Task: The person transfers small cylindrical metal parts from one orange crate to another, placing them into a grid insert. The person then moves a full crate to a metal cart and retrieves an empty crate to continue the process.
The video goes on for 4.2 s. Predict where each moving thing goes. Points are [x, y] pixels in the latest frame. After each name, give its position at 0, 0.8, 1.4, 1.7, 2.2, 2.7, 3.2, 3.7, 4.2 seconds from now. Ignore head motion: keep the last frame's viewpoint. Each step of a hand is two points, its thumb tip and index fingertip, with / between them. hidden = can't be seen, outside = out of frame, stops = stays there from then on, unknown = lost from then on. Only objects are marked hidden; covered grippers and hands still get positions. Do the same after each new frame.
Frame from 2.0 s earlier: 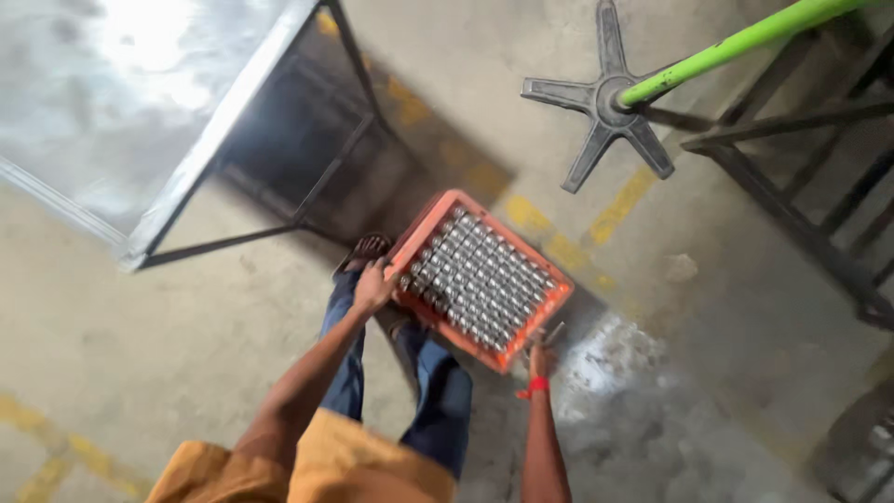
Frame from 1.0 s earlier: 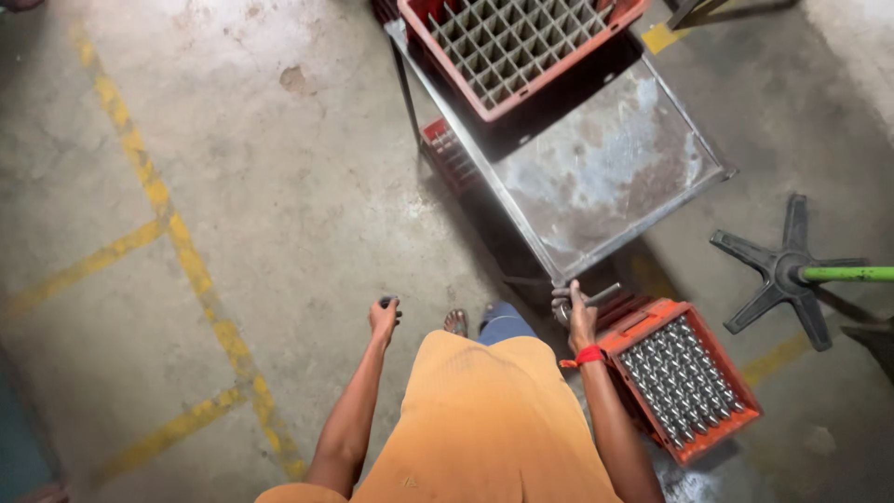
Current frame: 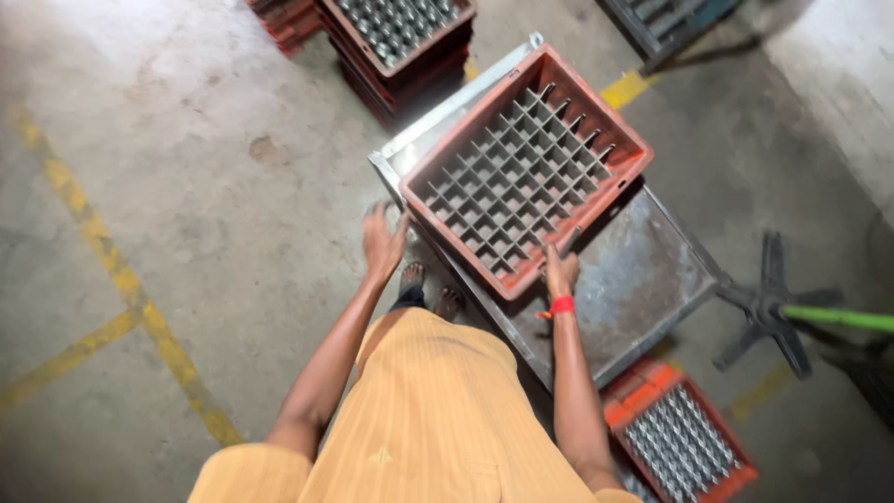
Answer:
orange crate with mostly empty grid insert: [524, 175] [621, 298] stops
brownish-orange crate full of metal cylinders: [395, 21] [395, 21] [395, 21] [395, 21] [395, 21] [395, 16] [387, 14] [379, 45] [372, 51]
metal drill chuck tool with long shank: [559, 257] [637, 398] [547, 334] [380, 247] [337, 179] [445, 89] [417, 112] [390, 135] [361, 160]
left hand: [408, 211]/[391, 192] [514, 296]/[516, 261] [371, 233]/[377, 235] [285, 204]/[318, 208] [298, 126]/[316, 135] [211, 154]/[203, 160] [273, 66]/[268, 63] outside [382, 10]/[387, 12]
right hand: [545, 232]/[549, 245] [626, 376]/[630, 389] [550, 314]/[546, 312] [364, 244]/[363, 238] [320, 160]/[331, 177] [435, 63]/[438, 95] [409, 70]/[412, 91] [376, 117]/[386, 139] [368, 138]/[380, 152]

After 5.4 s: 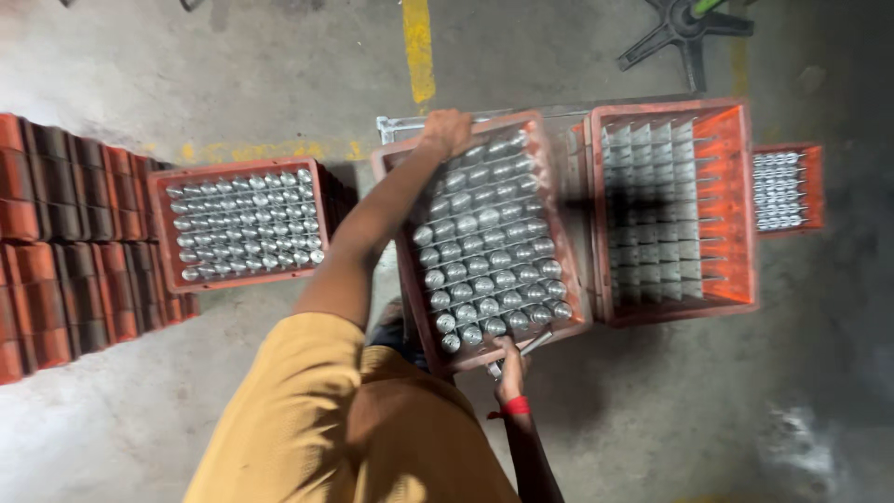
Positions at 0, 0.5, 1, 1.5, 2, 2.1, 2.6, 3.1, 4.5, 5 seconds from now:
orange crate with mostly empty grid insert: [670, 210] [670, 210] [670, 210] [640, 195] [614, 196] [613, 196] [614, 194] [612, 197] [642, 208] [642, 208]
metal drill chuck tool with long shank: [508, 361] [491, 353] [589, 356] [731, 185] [705, 187] [706, 185] [705, 187] [703, 188] [656, 248] [623, 287]
small metal cylinder: [562, 310] [555, 310] [552, 315] [552, 315] [552, 315] [552, 315] [552, 315] [552, 315] [552, 315] [540, 303]
left hand: [500, 139]/[473, 126] [524, 137]/[505, 112] [444, 255]/[436, 243] [385, 272]/[362, 282] [372, 270]/[362, 274] [370, 270]/[361, 275] [368, 273]/[361, 280] [366, 271]/[358, 281] [504, 283]/[512, 262] [508, 289]/[505, 286]
right hand: [502, 334]/[497, 338] [491, 326]/[480, 329] [594, 326]/[577, 330] [706, 196]/[728, 166] [675, 204]/[683, 174] [678, 199]/[690, 160] [675, 202]/[684, 162] [674, 202]/[679, 161] [664, 225]/[651, 234] [617, 270]/[610, 274]

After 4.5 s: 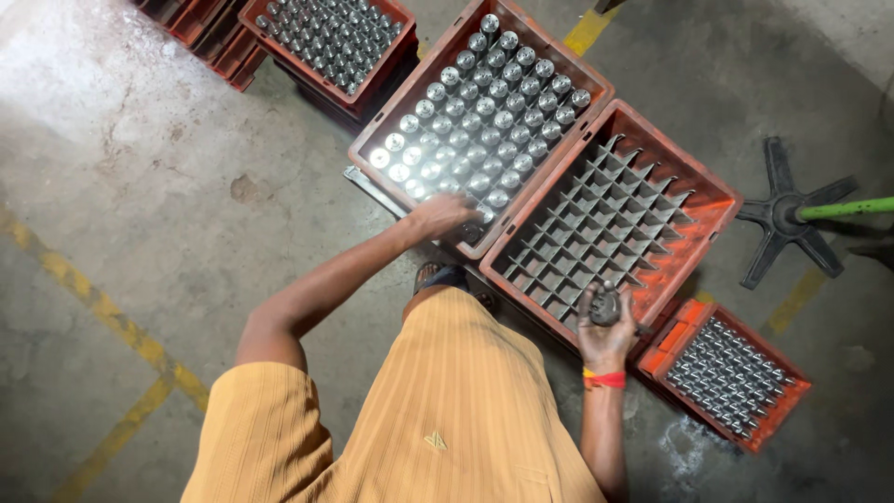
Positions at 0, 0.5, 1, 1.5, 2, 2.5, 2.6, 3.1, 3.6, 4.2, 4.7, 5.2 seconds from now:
metal drill chuck tool with long shank: [605, 306] [552, 318] [543, 316] [566, 291] [594, 299] [589, 320] [577, 314] [564, 310] [572, 298] [579, 318] [565, 323] [572, 290]
small metal cylinder: [472, 233] [476, 238] [504, 212] [537, 286] [522, 277] [507, 268] stops
small metal cylinder: [485, 214] [485, 214] [485, 214] [485, 214] [485, 214] [485, 214] [484, 216] [509, 199] [557, 296] [523, 281] stops
small metal cylinder: [497, 198] [497, 198] [497, 198] [497, 198] [497, 198] [497, 198] [497, 198] [497, 198] [497, 198] [497, 198] [497, 198] [528, 278]
left hand: [467, 226]/[487, 215] [467, 241]/[466, 237] [519, 251]/[514, 246] [530, 312]/[534, 293] [501, 302]/[501, 270] [458, 241]/[466, 210] [465, 235]/[470, 215] [518, 231]/[513, 223] [541, 317]/[549, 287] [489, 288]/[507, 275] [493, 216]/[494, 189] [527, 290]/[528, 273]
right hand: [627, 293]/[610, 291] [560, 301]/[552, 300] [547, 298]/[548, 289] [563, 267]/[567, 261] [592, 279]/[594, 271] [607, 304]/[592, 304] [587, 295]/[574, 297] [568, 290]/[570, 284] [566, 274]/[570, 268] [584, 297]/[586, 290] [568, 305]/[571, 300] [574, 268]/[577, 263]

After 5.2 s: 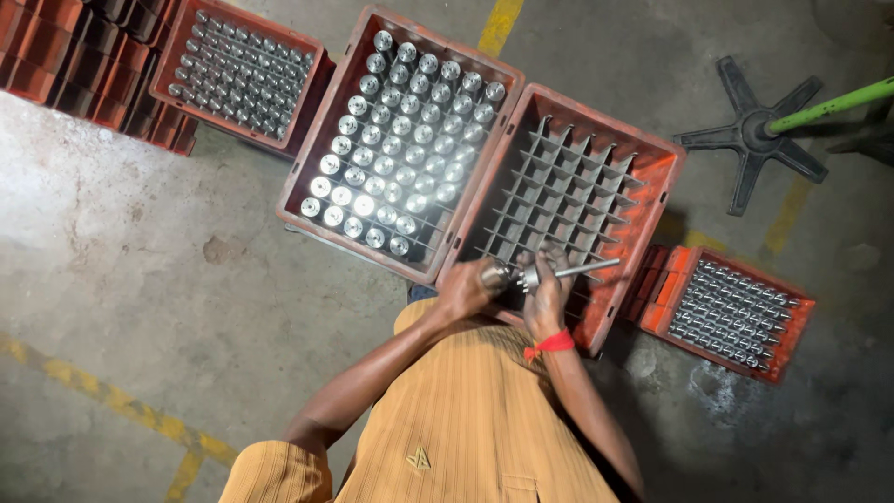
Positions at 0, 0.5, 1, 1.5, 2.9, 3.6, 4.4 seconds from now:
metal drill chuck tool with long shank: [542, 277] [553, 289] [568, 308] [559, 310] [576, 309] [553, 302] [585, 292]
small metal cylinder: [494, 277] [511, 301] [507, 294] stops
small metal cylinder: [446, 193] [446, 193] [446, 193] [448, 188] [528, 301] stops
small metal cylinder: [455, 173] [455, 173] [455, 173] [455, 173] [455, 173] [450, 190] [532, 308]
left hand: [499, 287]/[496, 269] [513, 324]/[510, 293] [460, 251]/[467, 238] [439, 192]/[435, 165] [461, 243]/[468, 225] [483, 202]/[474, 196] [535, 326]/[525, 295]
right hand: [538, 255]/[541, 248] [551, 267]/[552, 258] [569, 286]/[573, 281] [558, 288]/[560, 279] [579, 286]/[582, 282] [550, 282]/[551, 274] [583, 274]/[585, 267]

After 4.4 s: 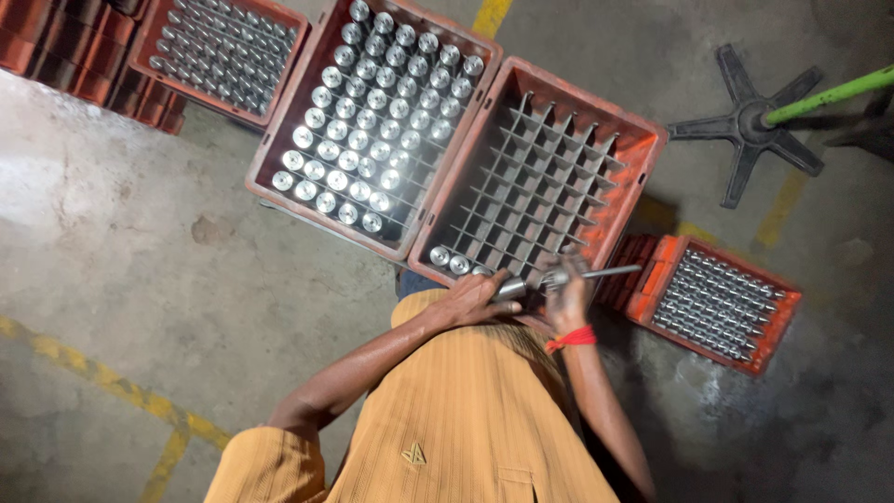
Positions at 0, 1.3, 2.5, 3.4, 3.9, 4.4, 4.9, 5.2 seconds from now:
metal drill chuck tool with long shank: [566, 277] [644, 227] [603, 260] [551, 241] [552, 263] [611, 289] [606, 297] [545, 276]
small metal cylinder: [441, 130] [441, 130] [441, 130] [498, 243] [517, 272] [542, 296] [554, 301] [554, 301]
small metal cylinder: [390, 179] [390, 179] [390, 179] [390, 179] [390, 179] [390, 179] [412, 193] [425, 201]
left hand: [514, 309]/[506, 278] [302, 142]/[284, 134] [460, 127]/[449, 96] [505, 254]/[501, 240] [512, 283]/[520, 262] [532, 312]/[547, 288] [415, 225]/[412, 205] [407, 200]/[401, 165]
right hand: [564, 258]/[567, 251] [608, 218]/[627, 210] [625, 238]/[608, 239] [552, 218]/[556, 207] [553, 241]/[557, 234] [615, 267]/[617, 259] [634, 284]/[617, 281] [553, 255]/[539, 256]

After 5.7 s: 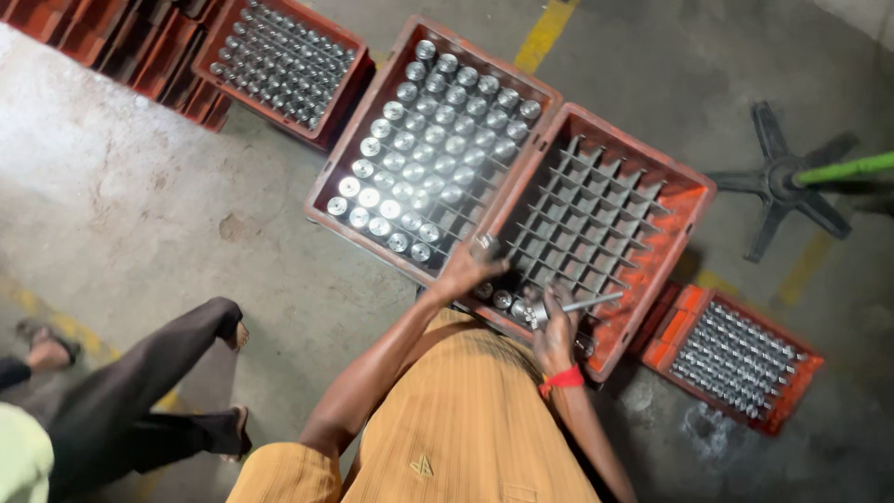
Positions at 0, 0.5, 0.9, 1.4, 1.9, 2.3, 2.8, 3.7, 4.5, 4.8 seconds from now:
metal drill chuck tool with long shank: [550, 313] [549, 310] [581, 313] [554, 320] [558, 324] [571, 333] [563, 304] [592, 335] [565, 323] [569, 310]
small metal cylinder: [483, 247] [524, 321] [490, 271] stops
small metal cylinder: [429, 232] [429, 232] [429, 232] [436, 233] [443, 233] [494, 270] [531, 311] [512, 279] stops
small metal cylinder: [420, 251] [420, 251] [420, 251] [420, 251] [420, 251] [420, 251] [420, 251] hidden [472, 257] [535, 316]
left hand: [508, 265]/[489, 261] [524, 347]/[529, 325] [492, 332]/[494, 270] [434, 237]/[432, 206] [418, 212]/[454, 222] [479, 248]/[494, 254] [530, 325]/[531, 301] [434, 271]/[440, 237] [498, 274]/[489, 264] [535, 335]/[537, 316]
right hand: [550, 288]/[548, 280] [538, 292]/[539, 281] [585, 292]/[588, 286] [554, 298]/[557, 290] [557, 307]/[559, 297] [570, 313]/[572, 303] [563, 279]/[567, 273] [616, 319]/[603, 317] [568, 302]/[565, 296] [568, 287]/[572, 281]

